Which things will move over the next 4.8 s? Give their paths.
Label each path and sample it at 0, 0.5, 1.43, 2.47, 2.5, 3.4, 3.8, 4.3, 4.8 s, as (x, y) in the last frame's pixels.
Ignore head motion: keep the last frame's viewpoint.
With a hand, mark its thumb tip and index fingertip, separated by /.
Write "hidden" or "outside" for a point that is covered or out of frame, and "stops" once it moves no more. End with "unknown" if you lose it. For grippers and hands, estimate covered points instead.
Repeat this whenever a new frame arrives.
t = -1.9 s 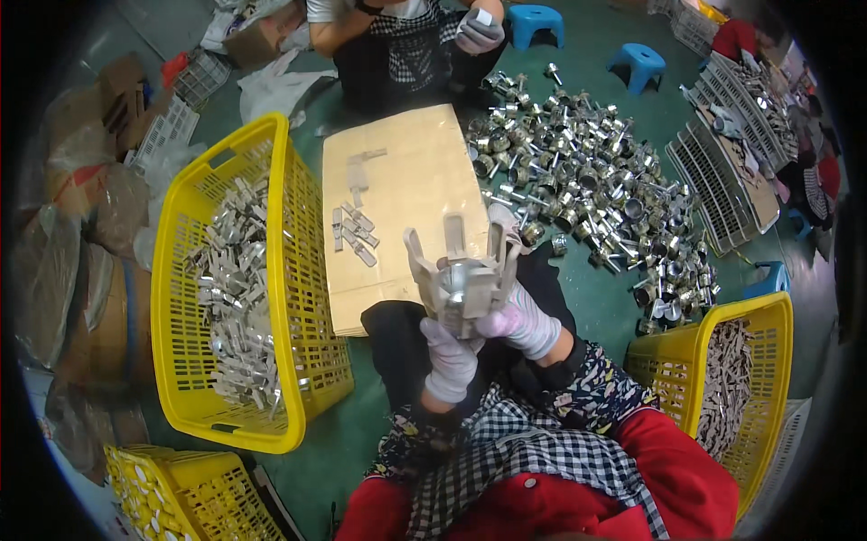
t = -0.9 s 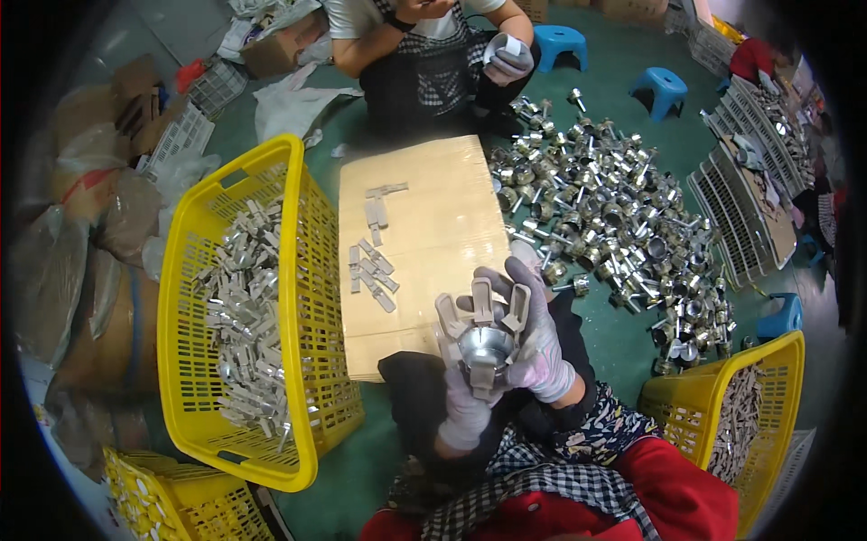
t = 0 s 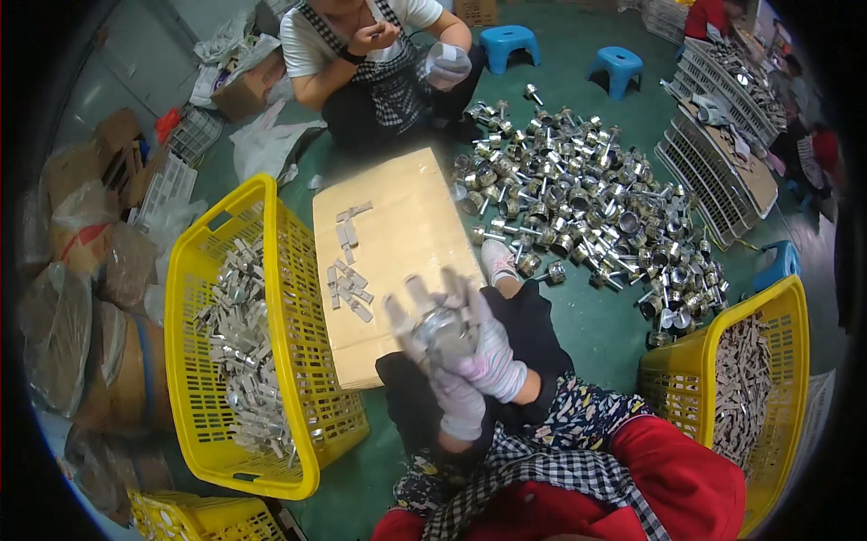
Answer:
metal hub assembly with grey prongs: (436, 329) (445, 317) (440, 309) (351, 352) (351, 347) (211, 415) (236, 435) (236, 435) hidden
left hand: (418, 359)/(434, 332) (425, 358)/(461, 334) (396, 342)/(433, 355) (370, 388)/(405, 384) (370, 384)/(402, 383) (226, 412)/(231, 416) (251, 373)/(263, 377) (277, 278)/(290, 289) (239, 273)/(246, 275)
right hand: (440, 358)/(456, 276) (451, 342)/(431, 308) (438, 339)/(417, 307) (455, 306)/(443, 307) (454, 306)/(444, 306) (466, 329)/(466, 322) (460, 333)/(462, 324) (455, 360)/(460, 346) (438, 383)/(434, 363)

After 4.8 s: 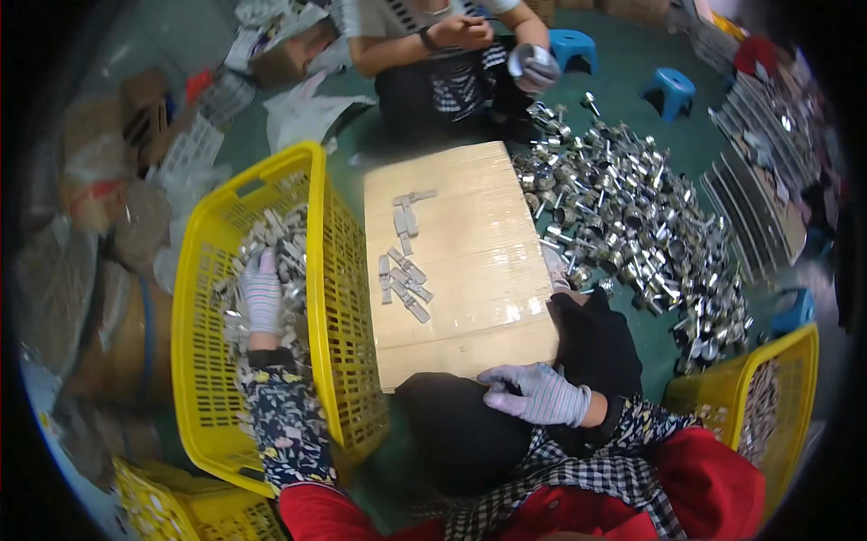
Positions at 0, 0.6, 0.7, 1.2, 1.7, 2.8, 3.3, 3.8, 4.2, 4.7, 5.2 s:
handful of grey metal clips: hidden hidden hidden hidden hidden hidden (691, 412) (684, 392) (667, 348) (435, 292) (421, 308)
left hand: (268, 248)/(275, 251) (437, 105)/(449, 108) (420, 108)/(439, 117) (452, 127)/(462, 153) (479, 186)/(485, 203) (471, 346)/(471, 357) (474, 352)/(474, 363) (525, 352)/(525, 355) (534, 351)/(534, 358) (564, 353)/(563, 352) (572, 353)/(564, 357)
right hand: (492, 398)/(486, 375) (547, 379)/(535, 358) (549, 382)/(535, 362) (557, 380)/(542, 361) (543, 361)/(535, 343) (697, 394)/(725, 366) (672, 431)/(690, 409) (749, 430)/(747, 428) (665, 329)/(659, 298) (445, 282)/(444, 275) (463, 269)/(461, 258)

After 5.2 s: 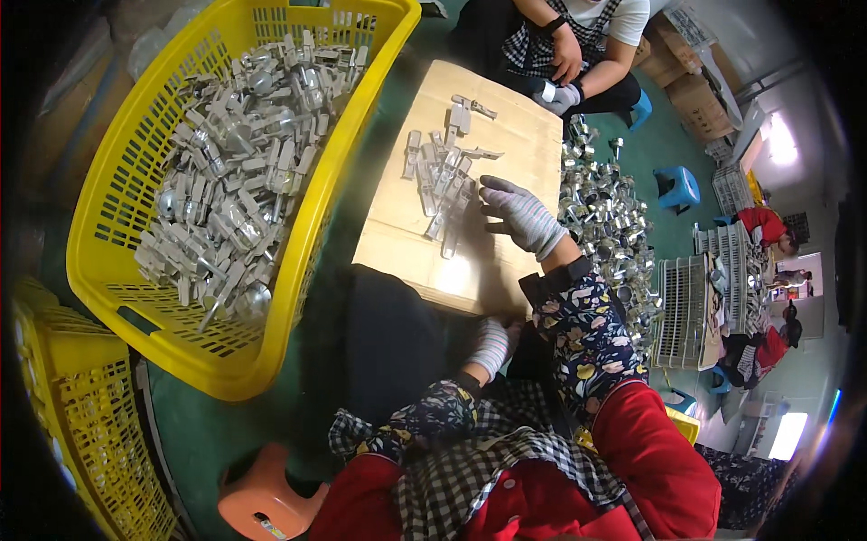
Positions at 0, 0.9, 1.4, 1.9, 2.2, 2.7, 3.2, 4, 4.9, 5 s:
flat grey metal clip: hidden hidden hidden (548, 273) (525, 283) (521, 284) (522, 286) hidden hidden hidden
left hand: (521, 321)/(506, 323) (506, 333)/(500, 330) (471, 307)/(475, 303) (489, 307)/(485, 311) (486, 306)/(481, 313) (491, 308)/(485, 312) (490, 307)/(484, 312) (491, 317)/(481, 315) (488, 314)/(488, 312) (488, 314)/(488, 312)
right hand: (485, 192)/(478, 183) (458, 146)/(461, 146) (470, 203)/(474, 183) (544, 281)/(537, 274) (522, 278)/(517, 275) (515, 277)/(512, 275) (515, 278)/(513, 276) (480, 225)/(478, 215) (468, 224)/(466, 215) (467, 227)/(465, 216)

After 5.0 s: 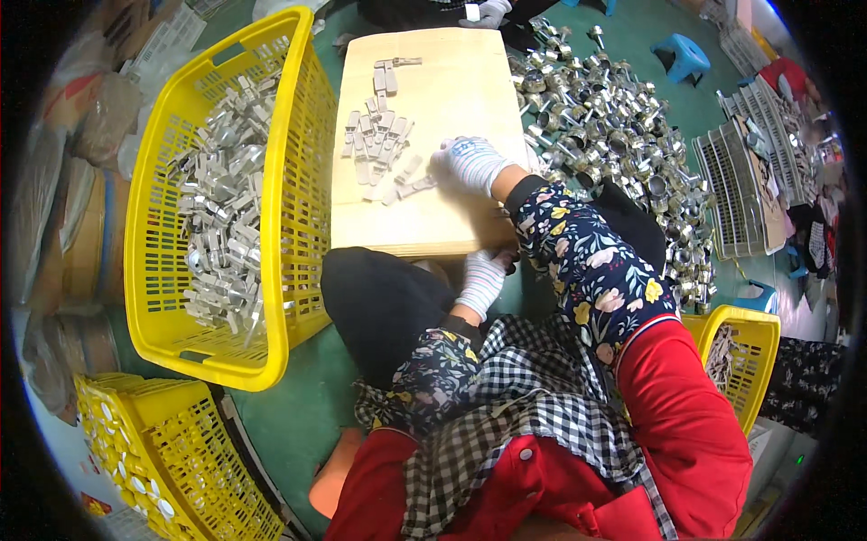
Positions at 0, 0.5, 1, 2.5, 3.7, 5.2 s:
left hand: (505, 250)/(507, 248) (506, 250)/(507, 252) (504, 252)/(504, 254) (517, 267)/(513, 249) (503, 252)/(502, 253) (513, 261)/(515, 256)
right hand: (442, 173)/(440, 164) (528, 179)/(527, 182) (517, 186)/(520, 189) (390, 196)/(387, 189) (517, 164)/(516, 163) (425, 143)/(420, 132)

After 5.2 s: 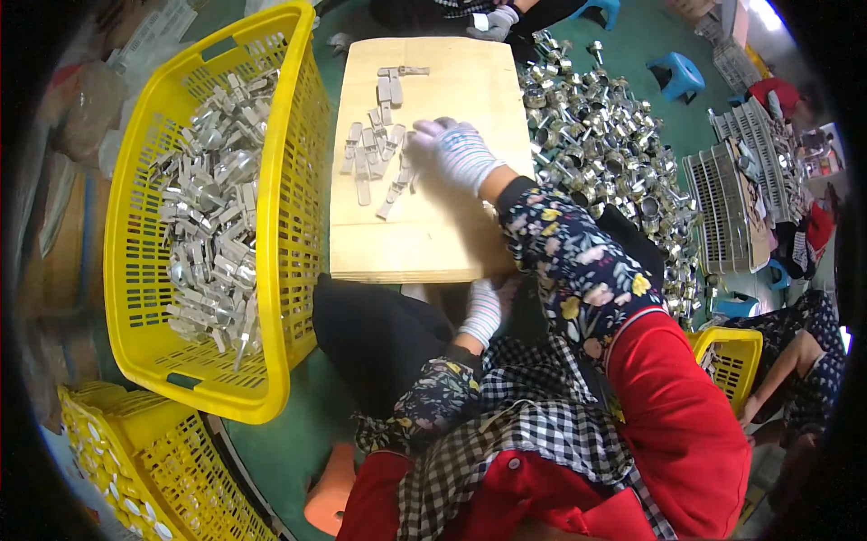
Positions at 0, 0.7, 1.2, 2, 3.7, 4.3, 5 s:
left hand: (507, 279)/(509, 274) (501, 278)/(501, 279) (498, 279)/(499, 282) (511, 282)/(506, 281) (495, 283)/(496, 284) (496, 284)/(498, 290) (502, 281)/(502, 279)
right hand: (426, 158)/(420, 146) (516, 163)/(514, 163) (510, 168)/(510, 165) (490, 154)/(488, 139) (505, 150)/(503, 148) (505, 149)/(504, 147) (495, 134)/(498, 115)

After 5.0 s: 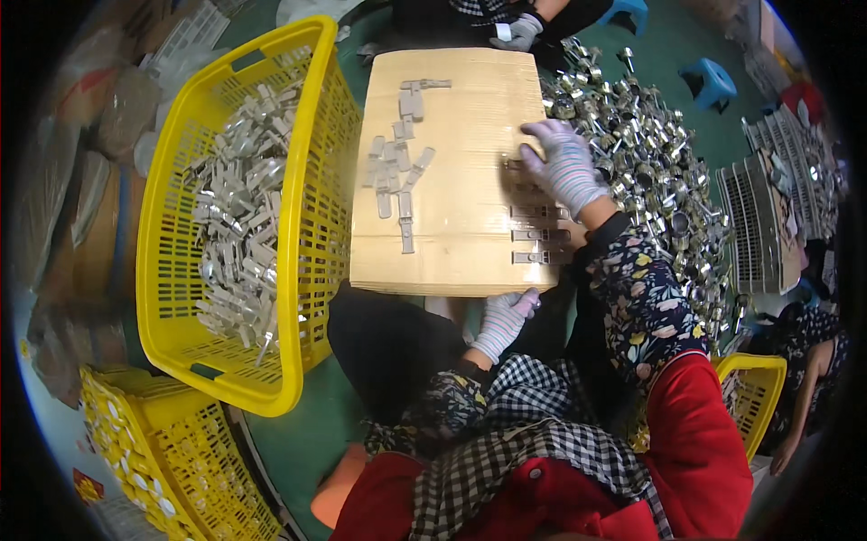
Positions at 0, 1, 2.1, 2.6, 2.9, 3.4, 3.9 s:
left hand: (529, 296)/(530, 294) (521, 302)/(521, 297) (519, 310)/(516, 302) (508, 299)/(512, 304) (513, 296)/(511, 298) (509, 262)/(510, 264) (518, 269)/(517, 270)
right hand: (525, 148)/(528, 129) (540, 141)/(541, 141) (535, 150)/(535, 149) (549, 130)/(559, 123) (682, 191)/(684, 192) (574, 227)/(591, 217) (621, 273)/(607, 262)

